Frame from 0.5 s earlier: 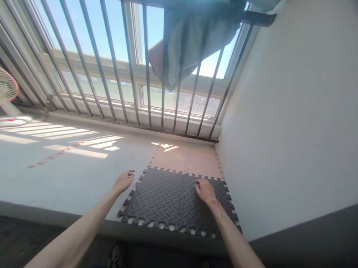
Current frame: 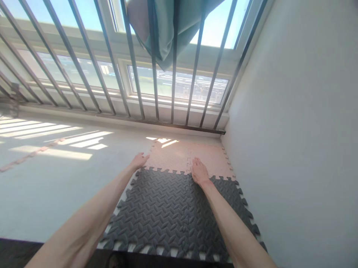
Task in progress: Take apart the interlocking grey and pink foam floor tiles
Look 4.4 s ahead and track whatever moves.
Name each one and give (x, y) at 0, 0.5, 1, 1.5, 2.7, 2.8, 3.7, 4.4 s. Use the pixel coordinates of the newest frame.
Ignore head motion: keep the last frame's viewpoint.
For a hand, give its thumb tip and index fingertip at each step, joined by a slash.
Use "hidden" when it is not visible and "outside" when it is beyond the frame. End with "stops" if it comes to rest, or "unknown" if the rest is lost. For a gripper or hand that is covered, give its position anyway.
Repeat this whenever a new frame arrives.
pink foam floor tile: (169, 155) (169, 155) (168, 152) (168, 152) (168, 147) (168, 147) (166, 147) (161, 136)
right hand: (195, 168)/(193, 161) (192, 161)/(191, 156) (190, 158)/(191, 152) (191, 154)/(191, 148) (193, 150)/(189, 150) (183, 144)/(187, 143) (178, 147)/(182, 143) (173, 140)/(179, 138)

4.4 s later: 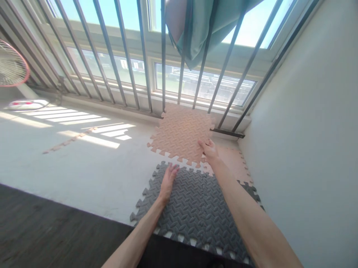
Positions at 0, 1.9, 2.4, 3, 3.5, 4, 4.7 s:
pink foam floor tile: (182, 134) hidden (94, 166) stops
pink foam floor tile: (229, 163) (229, 163) (229, 163) (232, 157) (236, 154) (238, 149) (203, 177)
right hand: (198, 139)/(202, 138) (204, 223)/(201, 206) (230, 190)/(226, 183) (224, 192)/(219, 182) (225, 192)/(221, 181) (234, 192)/(238, 185) unknown

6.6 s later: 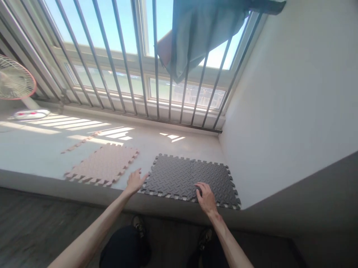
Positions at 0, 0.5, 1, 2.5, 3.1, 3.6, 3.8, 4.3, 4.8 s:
grey foam floor tile: (170, 176) (172, 171) (172, 170) (163, 166) (160, 183) (130, 159) (100, 151) (102, 162) (105, 163)
left hand: (146, 173)/(141, 169) (161, 162)/(155, 165) (165, 164)/(161, 160) (148, 176)/(143, 163) (135, 189)/(137, 182) (125, 180)/(118, 179) (98, 166)/(87, 163) (96, 174)/(86, 174) (104, 171)/(92, 171)
right hand: (198, 190)/(194, 186) (196, 184)/(195, 174) (195, 179)/(194, 171) (197, 193)/(194, 182) (187, 194)/(187, 187) (171, 198)/(172, 190) (183, 209)/(183, 203) (194, 227)/(192, 223) (212, 210)/(214, 208)

